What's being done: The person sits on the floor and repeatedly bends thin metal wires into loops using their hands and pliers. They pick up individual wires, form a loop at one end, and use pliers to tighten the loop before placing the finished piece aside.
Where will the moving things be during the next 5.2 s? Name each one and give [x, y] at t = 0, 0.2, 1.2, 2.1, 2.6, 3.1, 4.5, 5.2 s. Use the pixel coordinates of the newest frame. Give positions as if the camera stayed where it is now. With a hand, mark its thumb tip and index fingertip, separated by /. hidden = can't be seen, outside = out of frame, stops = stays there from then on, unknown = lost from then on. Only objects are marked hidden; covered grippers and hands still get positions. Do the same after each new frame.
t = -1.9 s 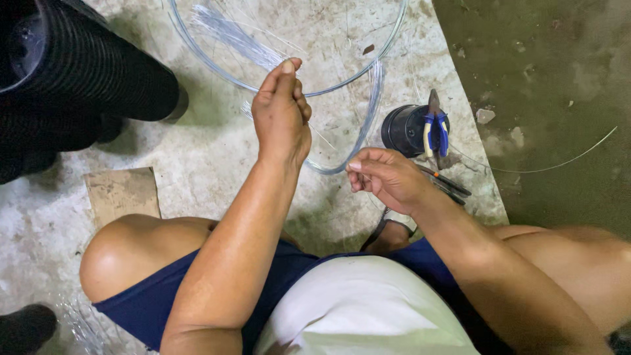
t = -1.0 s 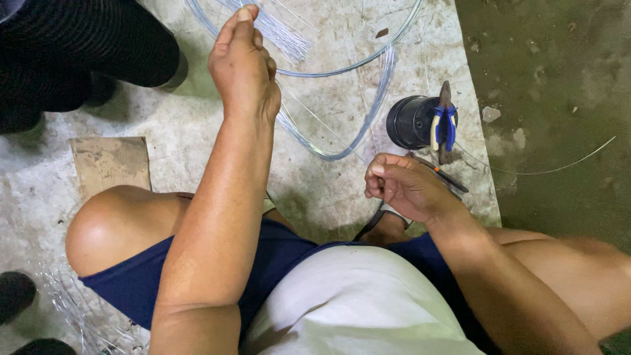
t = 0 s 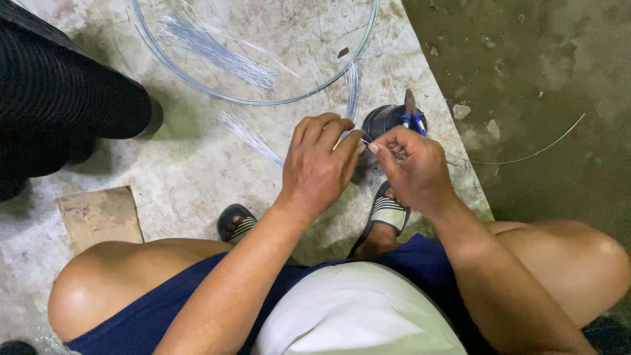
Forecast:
thin looped metal wire strands: [366, 144] [366, 150] [362, 147] [366, 159] [371, 163] [375, 167] [371, 166] [384, 160]
left hand: [356, 150]/[358, 131] [364, 155]/[361, 142] [361, 149]/[360, 147] [358, 162]/[350, 169] [366, 167]/[361, 167] [368, 169]/[362, 174] [369, 167]/[368, 176] [360, 177]/[374, 158]
right hand: [375, 149]/[379, 150] [372, 154]/[375, 154] [375, 153]/[373, 156] [368, 164]/[370, 162] [387, 163]/[378, 166] [380, 172]/[379, 172] [378, 171]/[378, 168] [409, 147]/[419, 159]

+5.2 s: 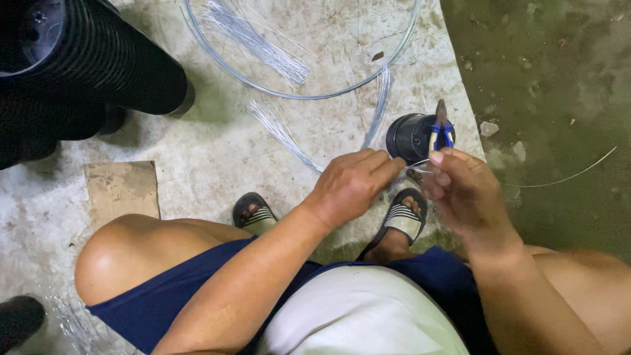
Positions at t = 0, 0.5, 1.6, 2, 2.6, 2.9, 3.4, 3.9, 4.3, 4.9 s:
thin looped metal wire strands: [412, 166] [462, 145] [259, 35] [246, 30] [247, 23] [287, 49] [360, 109] [379, 143] [395, 126] [407, 136]
single thin metal wire: hidden hidden hidden [307, 52] [321, 33] [365, 26] [365, 107] [377, 156] hidden hidden
left hand: [387, 179]/[404, 161] [336, 171]/[357, 155] [253, 53]/[262, 40] [238, 38]/[251, 35] [247, 37]/[264, 26] [288, 59]/[307, 48] [351, 115]/[363, 90] [380, 130]/[397, 124] [382, 138]/[403, 134] [381, 168]/[409, 154]
right hand: [439, 155]/[447, 169] [622, 106]/[614, 134] [324, 63]/[322, 59] [313, 58]/[311, 58] [352, 44]/[351, 43] [412, 21]/[414, 20] [377, 115]/[372, 104] [399, 119]/[392, 111] [436, 90]/[433, 90] [515, 45]/[502, 58]

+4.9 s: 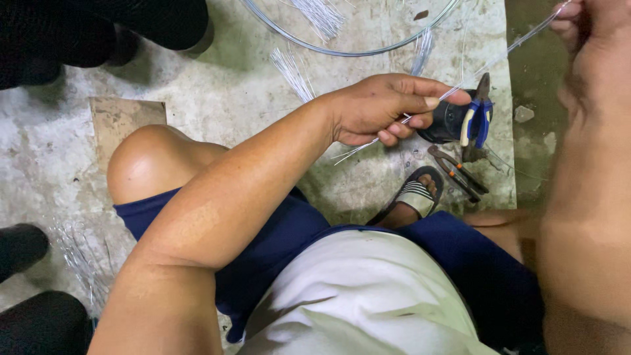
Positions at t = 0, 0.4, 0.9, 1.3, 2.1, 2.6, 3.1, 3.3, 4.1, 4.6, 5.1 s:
thin looped metal wire strands: [458, 87] [462, 79] [467, 71] [466, 68] [442, 78] [449, 84] [450, 74] [448, 65] [448, 66] [449, 70] [447, 72]
left hand: [435, 108]/[467, 98] [431, 104]/[463, 95] [432, 96]/[457, 94] [432, 95]/[456, 96] [409, 101]/[427, 114] [403, 106]/[418, 122] [419, 89]/[422, 86] [450, 74]/[450, 55] [440, 74]/[454, 56] [444, 80]/[457, 61] [440, 81]/[453, 63]
right hand: outside/[579, 10] outside/[573, 3] [586, 2]/[569, 12] [581, 3]/[564, 11] [539, 11]/outside [571, 23]/[552, 14] [517, 41]/[508, 40] [469, 57]/[465, 54] [485, 62]/[475, 61] [476, 66]/[470, 71] [477, 66]/[478, 47]

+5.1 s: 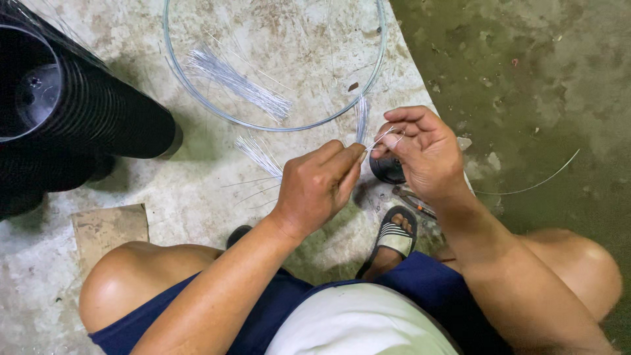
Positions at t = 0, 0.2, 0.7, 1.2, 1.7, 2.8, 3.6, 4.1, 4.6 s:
thin looped metal wire strands: [367, 150] [367, 149] [365, 149] [361, 151] [358, 150] [367, 176] [353, 157] [368, 181] [352, 159]
left hand: [359, 163]/[364, 149] [360, 164]/[365, 148] [360, 161]/[362, 148] [352, 154]/[356, 152] [351, 154]/[353, 149] [359, 185]/[365, 173] [347, 157]/[348, 153] [359, 188]/[362, 182] [347, 161]/[349, 155]
right hand: [392, 137]/[389, 122] [396, 133]/[392, 135] [390, 140]/[391, 141] [374, 157]/[373, 153] [366, 154]/[368, 147] [372, 169]/[369, 169] [362, 165]/[363, 161] [379, 174]/[379, 171] [359, 167]/[356, 166]

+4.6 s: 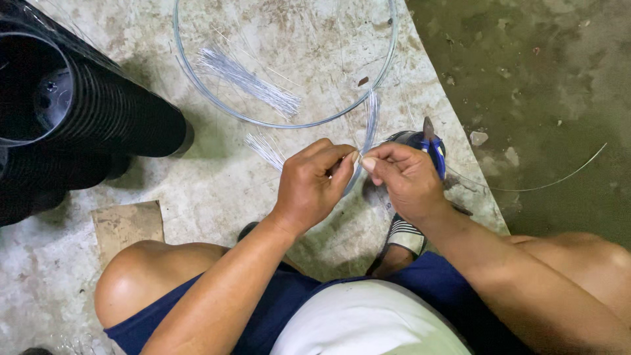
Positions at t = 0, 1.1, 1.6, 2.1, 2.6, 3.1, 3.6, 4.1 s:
thin looped metal wire strands: [360, 157] [357, 160] [361, 162] [365, 170] [373, 180] [366, 170] [371, 181] [381, 193]
left hand: [354, 159]/[356, 152] [353, 166]/[355, 159] [348, 171]/[356, 154] [357, 175]/[357, 171] [364, 192]/[364, 184] [352, 185]/[356, 174] [356, 195]/[364, 182] [362, 205]/[367, 199]
right hand: [368, 164]/[364, 163] [367, 165]/[366, 164] [366, 167]/[365, 174] [374, 182]/[372, 166] [382, 178]/[383, 183] [386, 172]/[380, 161] [376, 186]/[378, 178] [389, 198]/[387, 200]

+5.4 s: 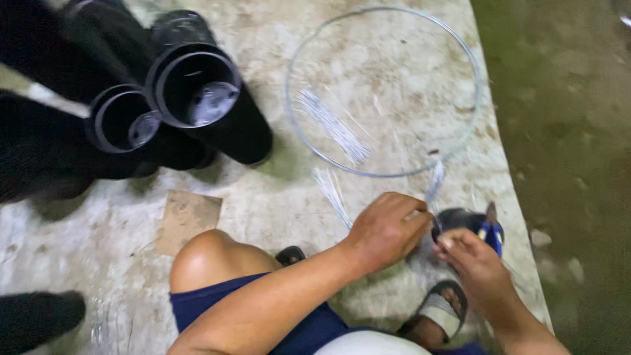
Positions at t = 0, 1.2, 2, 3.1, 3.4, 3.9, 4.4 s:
thin looped metal wire strands: [436, 225] [467, 140] [473, 145] [459, 135] [463, 141] [472, 150] [476, 145]
pliers with blue and cream handles: [491, 230] [486, 220] [429, 222] [427, 223] stops
left hand: [418, 231]/[426, 216] [405, 206]/[408, 195] [393, 206]/[399, 190] [397, 205]/[396, 197] [397, 200]/[396, 199] [396, 200]/[402, 210] [399, 199]/[407, 208]
right hand: [449, 242]/[440, 241] [476, 225]/[504, 220] [423, 247]/[415, 242] [421, 247]/[413, 241] [418, 248]/[414, 242] [417, 248]/[415, 241] [419, 244]/[418, 236]

